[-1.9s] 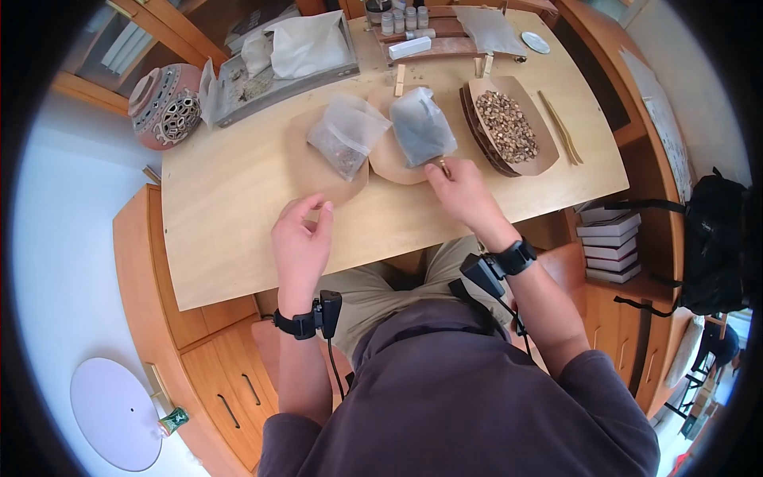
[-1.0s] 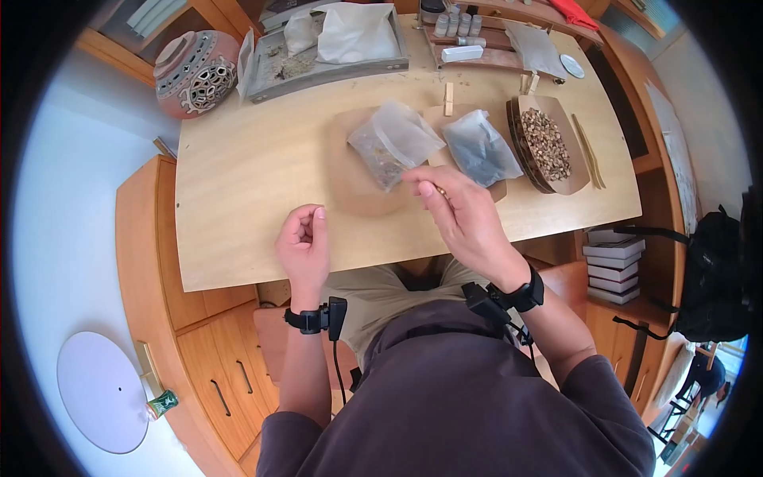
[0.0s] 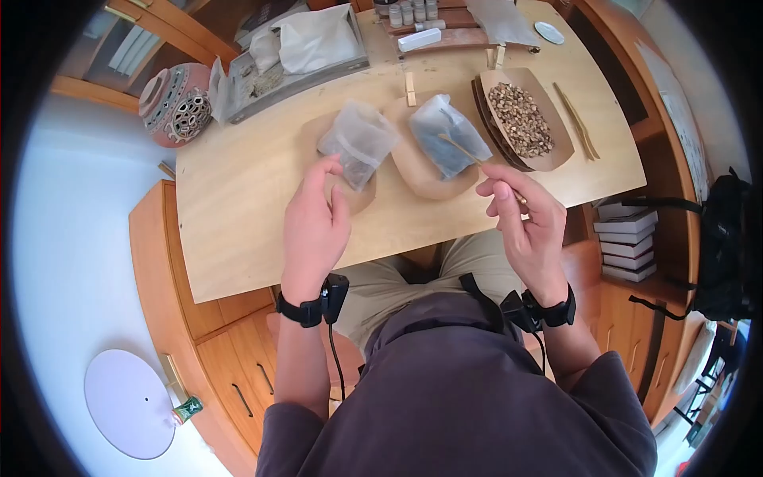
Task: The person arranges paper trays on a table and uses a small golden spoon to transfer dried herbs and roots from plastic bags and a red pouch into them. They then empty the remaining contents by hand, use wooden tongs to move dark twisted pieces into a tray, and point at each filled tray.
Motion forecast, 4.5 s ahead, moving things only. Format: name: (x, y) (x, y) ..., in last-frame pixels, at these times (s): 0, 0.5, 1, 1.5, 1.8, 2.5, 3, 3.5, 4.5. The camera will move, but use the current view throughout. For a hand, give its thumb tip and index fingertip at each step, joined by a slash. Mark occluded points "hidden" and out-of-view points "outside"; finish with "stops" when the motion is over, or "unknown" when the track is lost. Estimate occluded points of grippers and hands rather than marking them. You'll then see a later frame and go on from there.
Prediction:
left hand: (337, 191)/(337, 170) (334, 186)/(333, 166) (346, 181)/(343, 164) (357, 187)/(349, 166) (353, 183)/(345, 161) (357, 183)/(352, 164) (356, 183)/(351, 164) (357, 183)/(351, 168) (360, 185)/(349, 181)

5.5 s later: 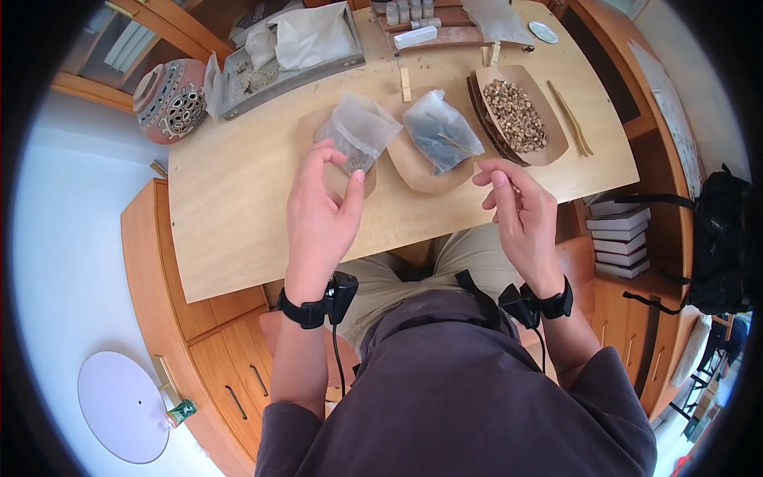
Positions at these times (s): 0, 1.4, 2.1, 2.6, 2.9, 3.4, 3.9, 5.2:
small golden spoon: (476, 163) (506, 151) (585, 113) (564, 164) stops
translucent plastic bag for mixed dried herbs: (359, 132) (359, 132) (359, 132) (359, 132) (367, 124) (344, 132) (372, 192) (394, 213)
left hand: (358, 176)/(340, 163) (350, 178)/(343, 165) (295, 255)/(298, 252) (363, 173)/(334, 134) (385, 150)/(346, 101) (344, 139)/(324, 115) (387, 212)/(335, 146) (339, 220)/(340, 209)
right hand: (491, 175)/(481, 164) (532, 172)/(519, 159) (597, 135)/(592, 126) (566, 165)/(568, 143) (590, 183)/(595, 162) (602, 182)/(604, 164) (422, 175)/(384, 195) (433, 194)/(405, 167)

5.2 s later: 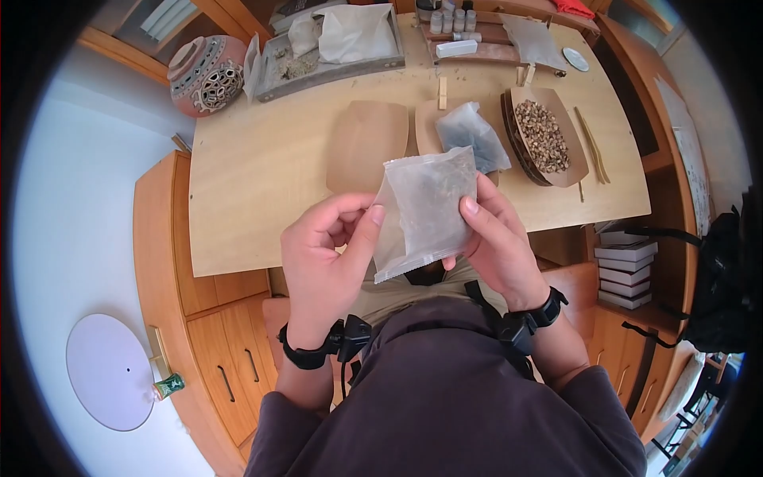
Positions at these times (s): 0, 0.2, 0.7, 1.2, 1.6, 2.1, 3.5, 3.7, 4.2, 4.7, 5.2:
translucent plastic bag for mixed dried herbs: (426, 211) (429, 215) (434, 232) (436, 185) (402, 138) (357, 133) (349, 136) (352, 135) (351, 126) (356, 113) (391, 100)
left hand: (375, 210)/(377, 200) (377, 210)/(379, 203) (380, 220)/(387, 210) (335, 186)/(326, 172) (345, 187)/(329, 169) (346, 189)/(340, 177) (349, 189)/(349, 187) (349, 190)/(348, 189) (350, 189)/(349, 188) (340, 182)/(343, 177) (335, 143)/(341, 133)
right hand: (467, 197)/(441, 170) (469, 201)/(445, 171) (477, 212)/(440, 183) (469, 172)/(451, 152) (411, 122)/(412, 113) (349, 127)/(363, 81) (369, 134)/(351, 104) (372, 135)/(360, 108) (377, 128)/(364, 100) (390, 113)/(382, 81) (432, 93)/(432, 85)

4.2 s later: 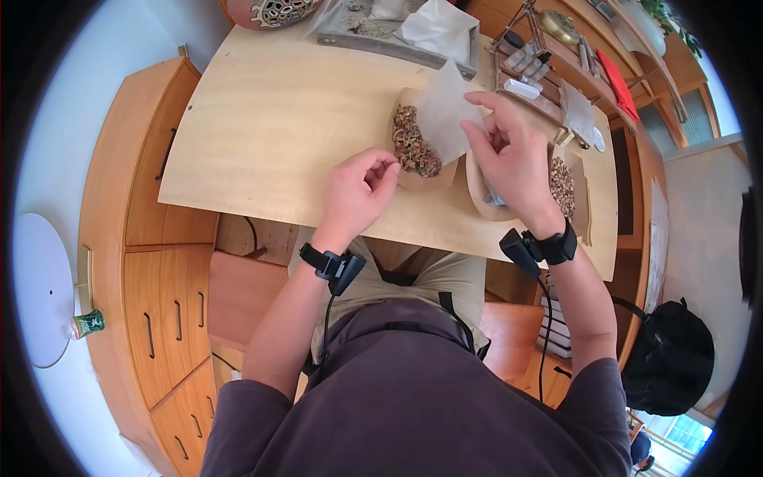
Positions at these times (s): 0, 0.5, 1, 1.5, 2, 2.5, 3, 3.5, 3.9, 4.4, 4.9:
translucent plastic bag for mixed dried herbs: (448, 112) (462, 105) (480, 108) (488, 105) (478, 116) (476, 127) (472, 122) (455, 113) (467, 116) (501, 113) (595, 117)
left hand: (396, 168)/(394, 166) (393, 156)/(395, 153) (421, 119)/(422, 112) (432, 123)/(431, 115) (422, 109)/(425, 115) (428, 117)/(432, 124) (424, 127)/(420, 133) (416, 131)/(410, 138) (410, 133)/(406, 132) (383, 137)/(382, 135) (375, 162)/(373, 152)
right hand: (472, 127)/(474, 98) (493, 122)/(499, 93) (520, 122)/(513, 114) (523, 127)/(512, 118) (517, 131)/(508, 120) (511, 138)/(503, 129) (507, 134)/(508, 121) (486, 138)/(497, 115) (490, 141)/(501, 118) (533, 133)/(534, 117) (610, 135)/(604, 131)

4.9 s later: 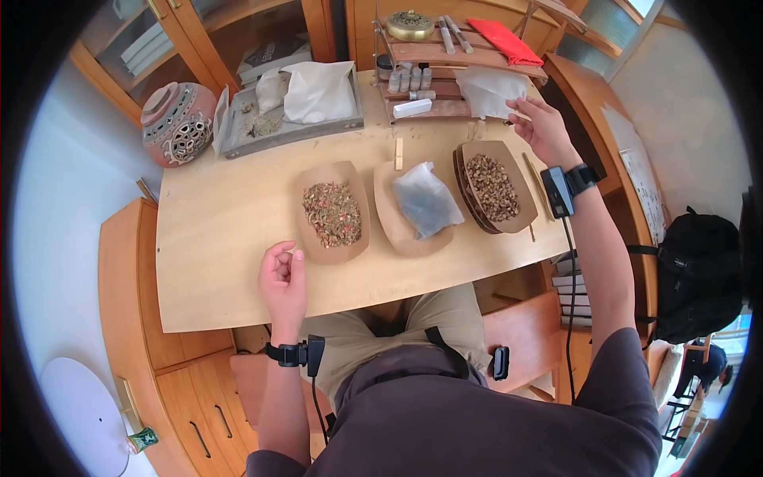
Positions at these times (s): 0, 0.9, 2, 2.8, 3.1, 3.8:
small golden spoon: (531, 228) (531, 228) (531, 223) (532, 242) (539, 241) (433, 317)
translucent plastic bag for mixed dried herbs: (492, 92) (472, 92) (482, 91) stops
left hand: (299, 252)/(295, 244) (304, 254)/(299, 248) (299, 253)/(298, 249) (303, 252)/(300, 247) (299, 249)/(297, 246) (403, 327)/(412, 315)
right hand: (517, 99)/(511, 98) (471, 95)/(461, 83) (536, 233)/(541, 236) (537, 261)/(541, 264) (542, 270)/(543, 267) (471, 349)/(466, 352)

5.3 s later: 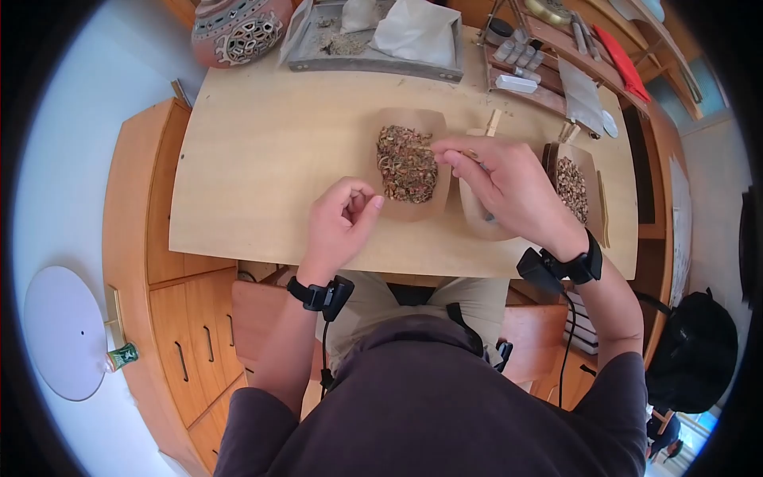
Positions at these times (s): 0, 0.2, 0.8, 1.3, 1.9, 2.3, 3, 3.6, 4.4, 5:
small golden spoon: (439, 150) (431, 169) (420, 129) (438, 135) (440, 123) (409, 131) (417, 130) (421, 140) (415, 158) (411, 170)
right hand: (453, 161)/(445, 150) (443, 174)/(435, 167) (436, 131)/(427, 131) (451, 136)/(441, 135) (452, 128)/(445, 123) (423, 134)/(414, 128) (432, 131)/(423, 126) (439, 141)/(430, 136) (438, 158)/(427, 156) (423, 180)/(413, 169)

